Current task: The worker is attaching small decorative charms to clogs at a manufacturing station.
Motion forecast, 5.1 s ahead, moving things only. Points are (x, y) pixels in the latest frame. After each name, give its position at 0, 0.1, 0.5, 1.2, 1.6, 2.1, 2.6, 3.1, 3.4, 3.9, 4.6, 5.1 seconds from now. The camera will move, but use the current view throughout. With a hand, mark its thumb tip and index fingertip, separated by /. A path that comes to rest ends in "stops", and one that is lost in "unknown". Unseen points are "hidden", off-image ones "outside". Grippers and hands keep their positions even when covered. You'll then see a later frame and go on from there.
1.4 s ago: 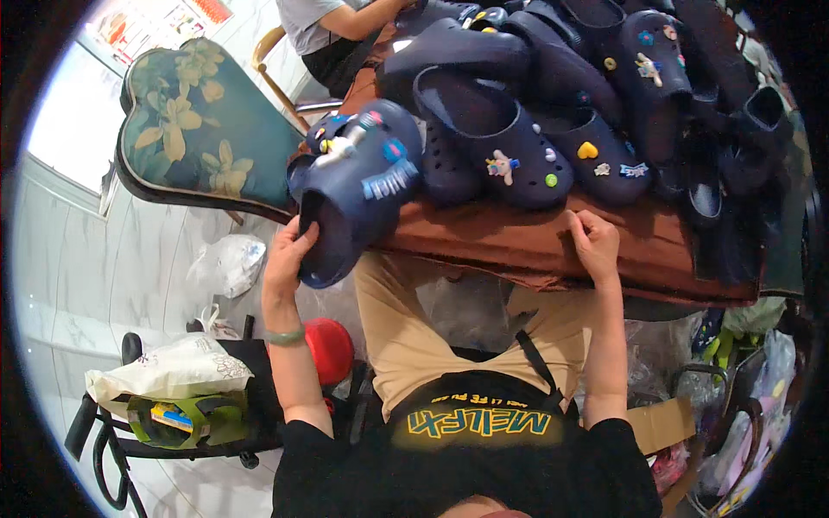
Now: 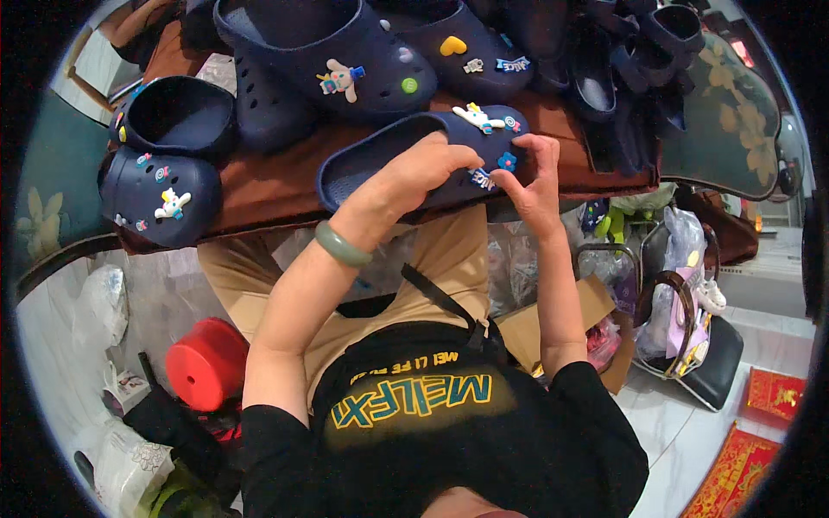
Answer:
navy clog with bunny and Alice charms: (421, 158) (421, 159) (420, 156) (425, 152) (422, 153) (423, 153) (421, 153) (421, 154) (412, 155) (403, 148) (413, 145) (415, 147)
white bunny charm: (478, 118) (478, 118) (475, 114) (476, 111) (474, 109) (474, 110) (459, 82) (483, 172) (474, 189) (489, 165) (564, 123) (544, 116)
blue Alice banner charm: (483, 179) (484, 180) (486, 174) (487, 173) (487, 168) (487, 171) (487, 170) (473, 162) (466, 171) (476, 153) (553, 107) (544, 91)
blue flower charm: (506, 162) (509, 162) (511, 151) hidden hidden hidden hidden (531, 117) stops
left hand: (481, 157)/(486, 153) (479, 160)/(485, 155) (481, 152)/(483, 145) (484, 153)/(488, 135) (480, 150)/(485, 135) (478, 156)/(483, 137) (474, 151)/(477, 143) (467, 139)/(471, 144) (461, 132)/(463, 142) (451, 123)/(450, 130) (466, 118)/(477, 135) (466, 108)/(479, 137)
right hand: (491, 175)/(517, 140) (492, 173)/(515, 142) (506, 151)/(513, 142) (533, 112)/(535, 98) (501, 104)/(487, 99) (485, 89)/(471, 91) (459, 80)/(457, 84) (467, 182)/(479, 148) (466, 175)/(474, 159) (485, 151)/(487, 150) (554, 111)/(556, 106) (549, 91)/(550, 87)

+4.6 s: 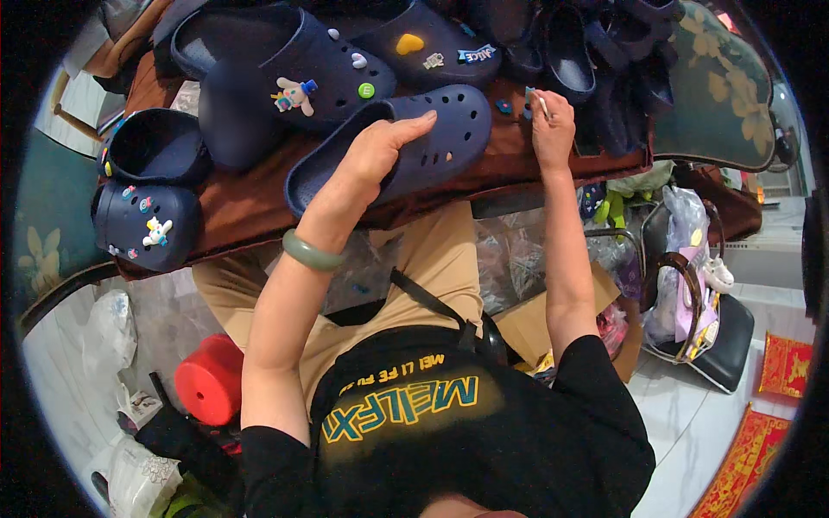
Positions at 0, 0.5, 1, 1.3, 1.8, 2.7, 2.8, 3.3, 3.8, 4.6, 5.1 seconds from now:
white bunny charm: (543, 109) (521, 104) (524, 108) (524, 108) (524, 108) (524, 108) (524, 108) (524, 105) (444, 98) (429, 107) (435, 101)
blue Alice banner charm: (528, 93) (517, 78) (443, 149) (438, 154) (438, 149) (439, 152) (436, 151) (457, 164) (461, 167) (460, 170) (459, 161)
left hand: (429, 116)/(445, 132) (427, 106)/(447, 133) (429, 104)/(444, 134) (432, 122)/(434, 130) (447, 159)/(446, 147) (434, 162)/(425, 145) (437, 158)/(428, 141) (448, 173)/(442, 134) (447, 175)/(441, 140) (452, 170)/(432, 171) (447, 168)/(443, 154)
right hand: (530, 97)/(533, 92) (522, 77)/(523, 72) (447, 163)/(447, 143) (430, 190)/(441, 150) (457, 182)/(455, 148) (463, 192)/(455, 167) (460, 198)/(456, 175) (531, 115)/(534, 101) (471, 109)/(465, 89) (460, 136)/(450, 117) (525, 102)/(523, 94)

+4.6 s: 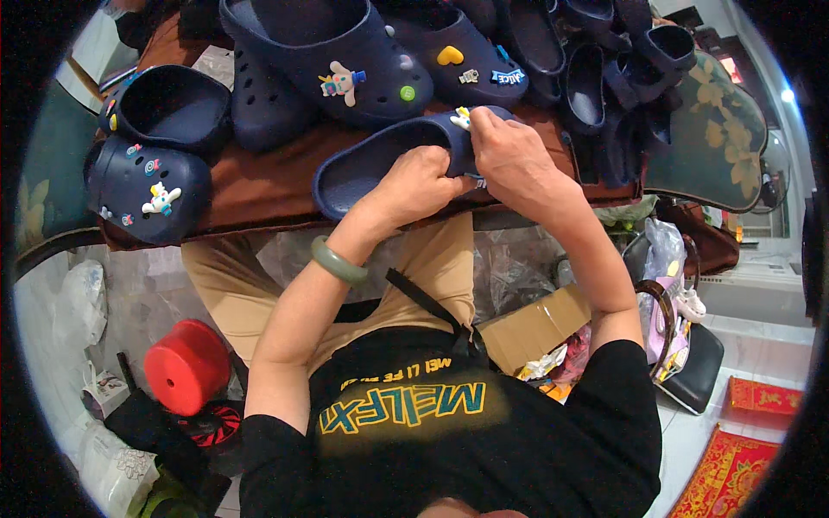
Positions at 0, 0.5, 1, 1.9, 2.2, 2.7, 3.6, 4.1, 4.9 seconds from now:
navy clog with bunny and Alice charms: (414, 161) (420, 152) (421, 152) (415, 157) (418, 160) (419, 160) (436, 153) (432, 152) (428, 154)
blue flower charm: (523, 129) (523, 129) (520, 130) (498, 135) (503, 135) (493, 136) (506, 141) (502, 140) (509, 142)
left hand: (472, 181)/(449, 179) (470, 179)/(464, 164) (479, 177)/(469, 143) (461, 181)/(456, 169) (472, 183)/(472, 156) (463, 191)/(456, 169) (469, 177)/(460, 152) (458, 141)/(452, 143) (472, 161)/(466, 146)
right hand: (484, 150)/(478, 132) (538, 126)/(536, 119) (518, 139)/(522, 127) (508, 161)/(502, 137) (502, 142)/(507, 120) (486, 136)/(492, 108) (527, 175)/(526, 167) (552, 138)/(558, 130) (525, 140)/(530, 128)

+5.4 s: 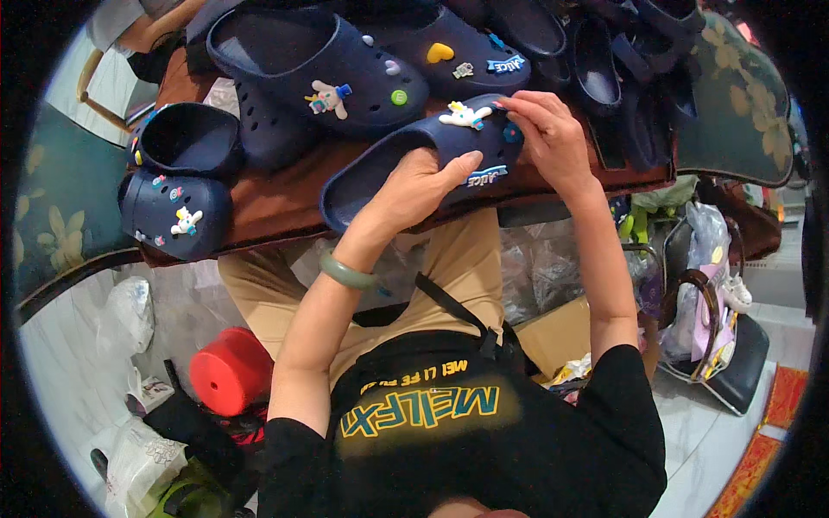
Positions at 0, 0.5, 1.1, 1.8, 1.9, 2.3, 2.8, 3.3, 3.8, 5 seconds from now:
navy clog with bunny and Alice charms: (422, 158) (417, 163) (423, 165) (427, 171) (426, 171) (426, 167) (498, 137) (508, 127) (512, 136) (497, 132)
white bunny charm: (465, 115) (468, 117) (476, 117) (480, 125) (481, 126) (478, 123) (547, 106) (549, 104) (550, 102) (540, 99)
blue Alice banner charm: (487, 176) (489, 176) (492, 177) (497, 187) (499, 189) (492, 185) (558, 156) (551, 136) (559, 144) (552, 146)
blue flower charm: (512, 133) (514, 135) (516, 137) (519, 144) (519, 146) (519, 144) hidden hidden hidden (569, 119)
small pink and blue charm: (500, 104) (493, 112) (504, 108) (507, 113) (507, 116) (505, 113) hidden hidden hidden (559, 102)
left hand: (477, 157)/(479, 140) (481, 160)/(480, 153) (482, 163)/(486, 151) (488, 167)/(480, 170) (488, 171)/(476, 178) (484, 165)/(482, 165) (556, 134)/(536, 142) (302, 2)/(342, 2) unknown
right hand: (512, 117)/(504, 101) (507, 124)/(499, 112) (505, 117)/(503, 109) (504, 122)/(491, 104) (504, 127)/(491, 106) (507, 115)/(490, 107) (594, 124)/(586, 106) (577, 112)/(573, 101) (585, 126)/(584, 116) (574, 118)/(569, 109)

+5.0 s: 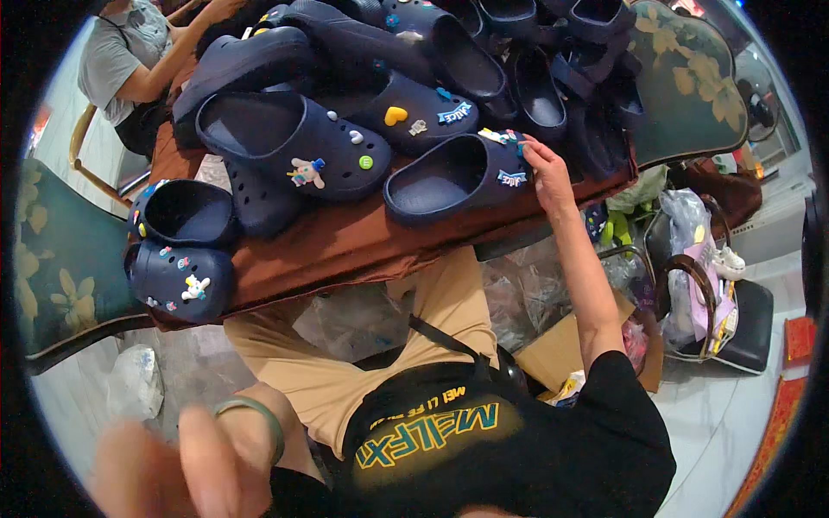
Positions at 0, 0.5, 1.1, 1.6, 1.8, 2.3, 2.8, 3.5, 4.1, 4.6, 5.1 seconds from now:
navy clog with bunny and Alice charms: (460, 175) (460, 171) (451, 185) (445, 187) (444, 189) (446, 194) (444, 187) (455, 180) (486, 173) outside outside
white bunny charm: (494, 136) (493, 135) (480, 144) (473, 142) (472, 143) (473, 146) (471, 143) (466, 134) (461, 123) outside outside
blue Alice banner charm: (512, 177) (510, 180) (501, 187) (501, 190) (504, 189) (507, 195) (504, 191) (497, 180) (523, 141) hidden hidden
blue flower charm: (522, 149) hidden hidden (503, 159) (507, 158) (511, 160) (509, 152) (504, 136) (497, 96) hidden hidden
small pink and blue charm: (510, 135) (504, 137) (494, 139) (490, 140) (490, 139) (498, 141) (494, 138) (485, 121) (471, 94) hidden hidden
right hand: (526, 147)/(521, 139) (512, 152)/(509, 138) (508, 156)/(507, 150) (516, 166)/(507, 152) (513, 161)/(512, 151) (510, 164)/(518, 151) (516, 157)/(514, 147) (512, 209)/(513, 194) (492, 250)/(497, 206) outside outside

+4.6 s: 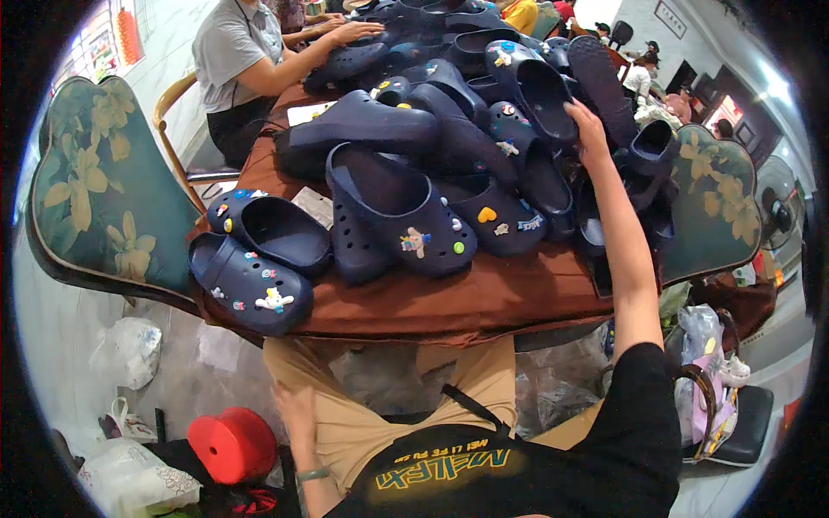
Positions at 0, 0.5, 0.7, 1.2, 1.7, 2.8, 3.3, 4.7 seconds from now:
navy clog with bunny and Alice charms: (534, 91) (506, 99) stops
white bunny charm: (501, 56) (474, 64) stops
left hand: (305, 389)/(273, 380) (287, 346)/(275, 340) (279, 342)/(278, 343) (281, 335)/(274, 335) (299, 343)/(273, 335) (301, 348)/(267, 334) (299, 347)/(274, 334) (298, 365)/(287, 370)
right hand: (566, 108)/(560, 99) (565, 108)/(554, 117) (566, 181)/(565, 171) (533, 246)/(527, 254) (526, 247)/(520, 256) (525, 245)/(518, 253) (527, 247)/(521, 256) (628, 159)/(639, 166)

